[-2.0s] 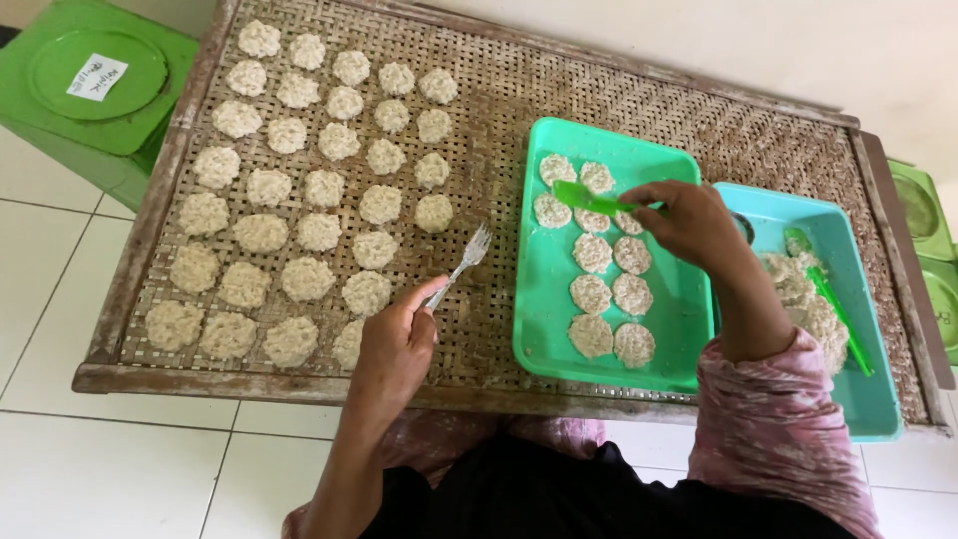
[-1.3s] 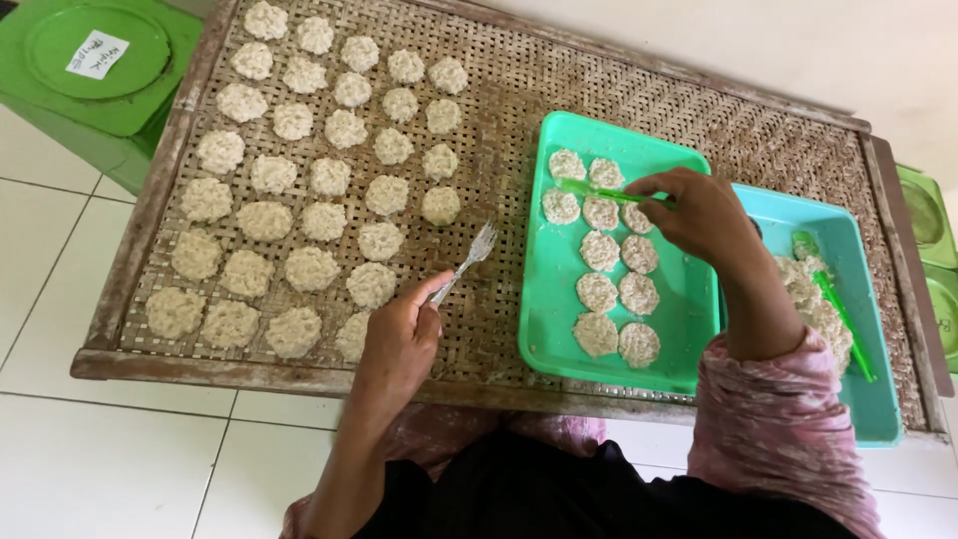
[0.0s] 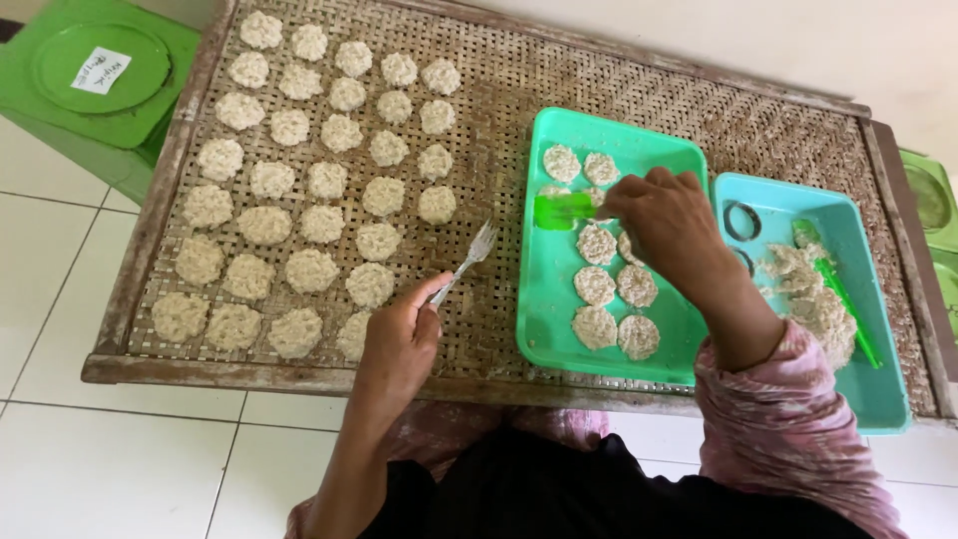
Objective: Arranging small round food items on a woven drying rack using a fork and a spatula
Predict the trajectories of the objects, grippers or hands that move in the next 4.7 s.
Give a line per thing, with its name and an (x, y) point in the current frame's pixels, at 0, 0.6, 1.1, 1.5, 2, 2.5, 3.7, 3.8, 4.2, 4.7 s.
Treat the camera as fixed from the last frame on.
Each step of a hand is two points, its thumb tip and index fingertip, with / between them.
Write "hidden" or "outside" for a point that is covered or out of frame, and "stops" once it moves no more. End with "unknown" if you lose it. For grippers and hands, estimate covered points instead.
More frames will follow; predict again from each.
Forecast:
metal fork: (463, 265) (475, 259) (469, 261) (497, 254) (507, 249) (503, 248) (526, 217) (527, 215) (525, 199) (480, 214)
green plastic spatula: (587, 208) (624, 219) (614, 194) (617, 191) (618, 189) (635, 196) (620, 207) (620, 205) (625, 199) (609, 200)
left hand: (424, 309)/(445, 274) (437, 301)/(454, 265) (431, 303)/(450, 267) (457, 296)/(476, 255) (470, 291)/(489, 251) (467, 287)/(486, 249) (492, 255)/(510, 220) (493, 253)/(510, 217) (483, 252)/(509, 208) (445, 270)/(465, 221)
right hand: (622, 220)/(609, 220) (661, 213)/(650, 212) (654, 203)/(645, 196) (651, 193)/(641, 189) (648, 191)/(638, 187) (668, 197)/(665, 195) (661, 209)/(656, 204) (668, 197)/(658, 197) (667, 190)/(665, 195) (641, 211)/(617, 193)

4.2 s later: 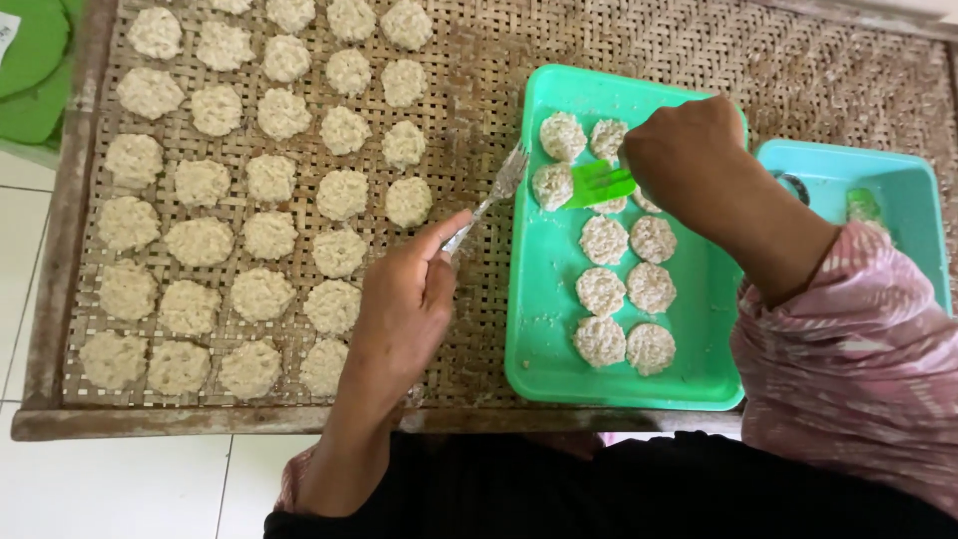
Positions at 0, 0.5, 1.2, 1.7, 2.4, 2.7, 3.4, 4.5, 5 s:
metal fork: (485, 204) (436, 224) (310, 293) (374, 314) (374, 305) (367, 307) (349, 297) (336, 334) (337, 330)
green plastic spatula: (614, 181) (596, 183) (467, 246) (458, 256) (455, 245) (439, 227) (443, 233) (445, 252) (429, 269)
round rice patty: (552, 186) (530, 185) (386, 260) (376, 277) (360, 283) (356, 294) stops
left hand: (440, 270)/(467, 215) (400, 292)/(420, 233) (288, 358)/(306, 301) (347, 360)/(368, 313) (345, 346)/(362, 308) (337, 354)/(358, 314) (319, 352)/(333, 310) (305, 392)/(334, 347) (304, 385)/(333, 338)
right hand: (660, 169)/(659, 174) (633, 194)/(604, 174) (507, 251)/(481, 232) (489, 259)/(482, 251) (494, 239)/(492, 238) (492, 230)/(473, 220) (493, 231)/(467, 228) (497, 246)/(472, 242) (482, 266)/(460, 265)

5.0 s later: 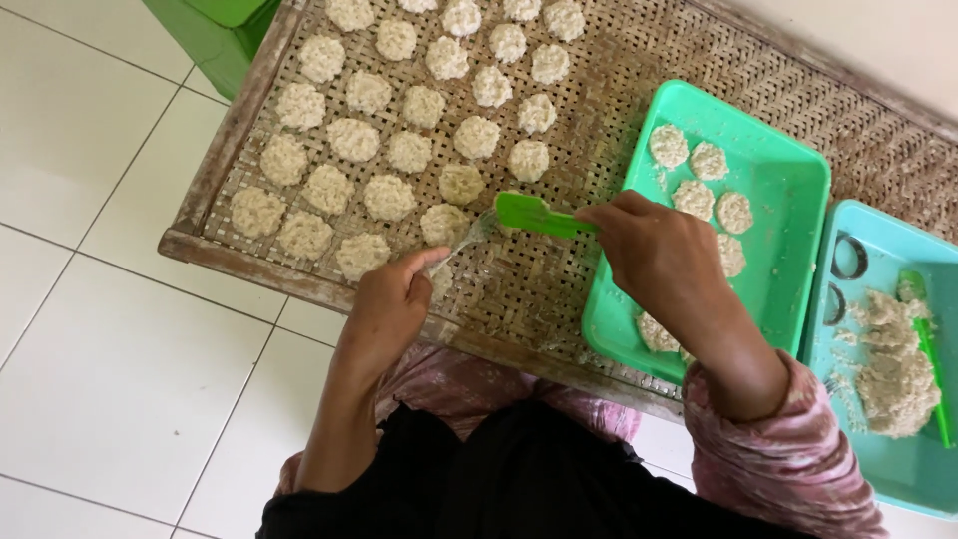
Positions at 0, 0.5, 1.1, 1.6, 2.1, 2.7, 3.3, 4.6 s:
metal fork: (457, 249) (462, 263) (485, 257) (460, 243) (453, 245) (457, 245) (451, 245) (444, 242)
green plastic spatula: (554, 220) (568, 220) (576, 203) (569, 214) (574, 202) (553, 199) (587, 198) (564, 201)
left hand: (417, 286)/(448, 255) (417, 301)/(451, 273) (441, 294)/(479, 264) (420, 278)/(450, 247) (419, 280)/(450, 249) (423, 281)/(453, 252) (418, 280)/(440, 246) (406, 281)/(434, 252)
right hand: (605, 232)/(584, 225) (626, 218)/(599, 218) (625, 220)/(605, 205) (618, 230)/(602, 217) (619, 218)/(604, 203) (600, 203)/(577, 199) (634, 214)/(614, 201) (604, 209)/(590, 202)

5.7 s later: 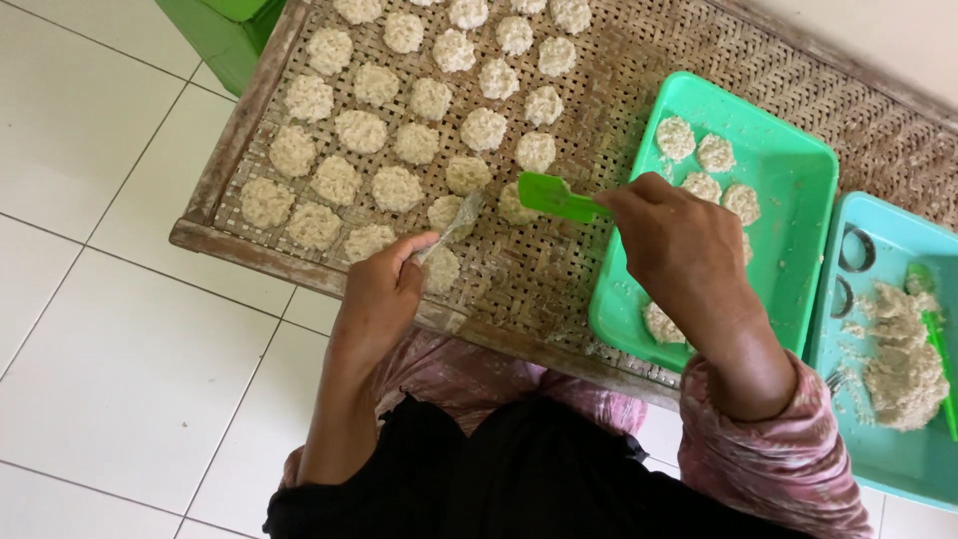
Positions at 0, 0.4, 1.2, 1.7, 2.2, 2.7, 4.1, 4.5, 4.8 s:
metal fork: (449, 231) (465, 239) (461, 234) (463, 235) (472, 231) (482, 237) (544, 260) (533, 257) (532, 260)
green plastic spatula: (573, 205) (599, 203) (586, 198) (572, 186) (574, 196) (589, 201) (702, 197) (709, 221) (689, 207)
left hand: (410, 270)/(438, 240) (428, 274)/(461, 244) (427, 274)/(457, 244) (426, 273)/(455, 242) (434, 265)/(462, 236) (440, 275)/(468, 244) (496, 304)/(528, 268) (482, 301)/(515, 265) (484, 303)/(516, 265)
right hand: (630, 214)/(607, 208) (645, 214)/(629, 204) (634, 215)/(613, 202) (613, 190)/(601, 188) (618, 210)/(610, 203) (631, 216)/(616, 205) (737, 212)/(733, 209) (759, 245)/(747, 240) (732, 235)/(717, 214)

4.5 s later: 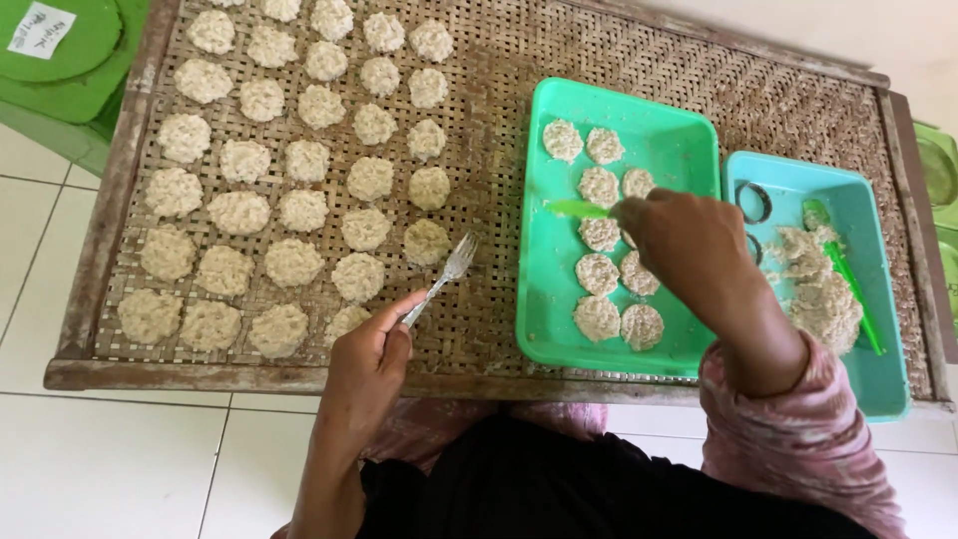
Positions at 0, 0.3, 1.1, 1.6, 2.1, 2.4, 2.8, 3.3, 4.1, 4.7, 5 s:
green plastic spatula: (593, 210) (576, 199) (612, 138) (588, 140) (590, 140) (612, 140) (619, 139) (608, 134) (608, 141) (608, 119) (612, 126)
right hand: (639, 222)/(630, 219) (619, 217)/(602, 200) (638, 152)/(626, 150) (617, 153)/(605, 148) (620, 150)/(607, 151) (642, 154)/(629, 151) (650, 152)/(636, 150) (626, 141)/(619, 135) (634, 153)/(628, 147) (636, 120)/(631, 126) (643, 126)/(634, 124)

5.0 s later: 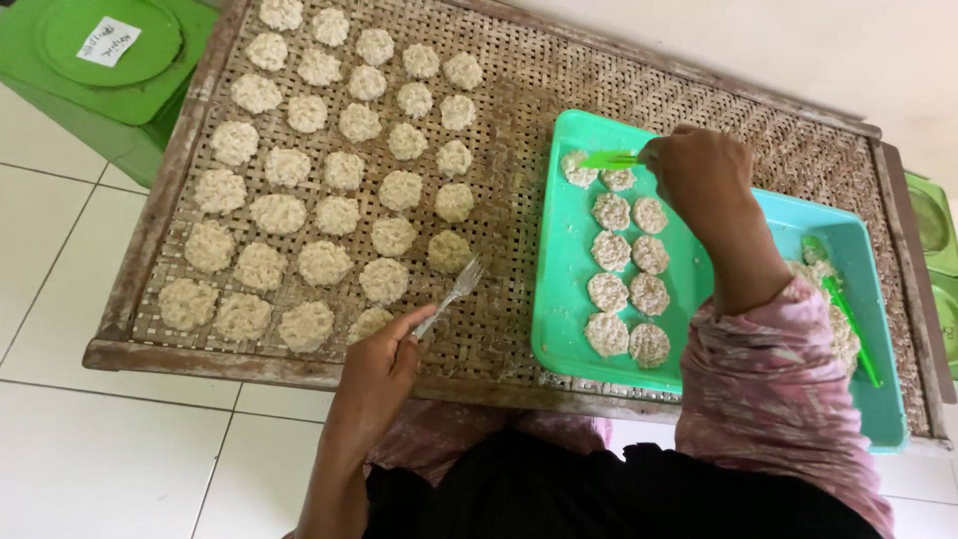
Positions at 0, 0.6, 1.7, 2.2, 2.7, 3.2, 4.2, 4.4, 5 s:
metal fork: (443, 304) (447, 306) (448, 304) (446, 309) (439, 307) (290, 258) (303, 266) (305, 284) (411, 333)
green plastic spatula: (626, 159) (623, 182) (645, 169) (649, 186) (616, 205) (615, 200) (627, 166) (607, 201) (498, 324)
round rice patty: (579, 168) (579, 168) (579, 168) (579, 168) (579, 168) (579, 168) (594, 132) (555, 161) (439, 292)
left hand: (409, 350)/(433, 309) (411, 351)/(434, 312) (410, 352)/(434, 312) (410, 351)/(433, 312) (405, 353)/(427, 312) (291, 323)/(282, 274) (300, 334)/(294, 280) (301, 346)/(298, 292) (368, 384)/(399, 337)
right hand: (655, 160)/(646, 158) (660, 169)/(649, 167) (683, 172)/(672, 164) (694, 200)/(680, 183) (651, 215)/(634, 209) (642, 207)/(635, 204) (648, 188)/(644, 169) (636, 231)/(630, 206) (518, 343)/(508, 319)

